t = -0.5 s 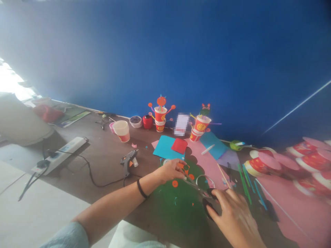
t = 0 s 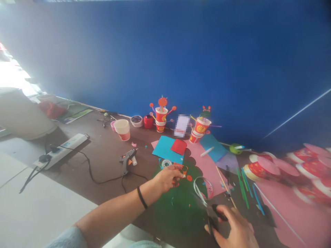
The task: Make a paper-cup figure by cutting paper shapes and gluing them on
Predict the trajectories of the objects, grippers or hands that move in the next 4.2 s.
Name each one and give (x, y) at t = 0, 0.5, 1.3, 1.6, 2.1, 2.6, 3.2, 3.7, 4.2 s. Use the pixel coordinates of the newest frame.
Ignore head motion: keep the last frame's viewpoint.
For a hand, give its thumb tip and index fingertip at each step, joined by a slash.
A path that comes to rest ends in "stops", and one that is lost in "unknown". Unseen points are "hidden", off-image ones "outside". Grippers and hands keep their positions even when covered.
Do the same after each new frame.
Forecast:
black-handled scissors: (210, 215) (202, 210) (204, 210) (203, 208) (208, 194) (210, 189) (204, 183) stops
left hand: (184, 177)/(183, 169) (190, 181)/(187, 170) (193, 183)/(188, 171) (193, 182)/(188, 171) (193, 181)/(188, 171) (193, 178)/(188, 170) (196, 169)/(191, 160) (197, 149)/(192, 141) (187, 132)/(184, 129)
right hand: (212, 222)/(216, 212) (195, 208)/(193, 206) (197, 206)/(199, 215) (196, 205)/(198, 213) (204, 201)/(207, 205) (212, 194)/(213, 197) (196, 168)/(196, 172) (198, 149)/(199, 154) (198, 121)/(197, 123)

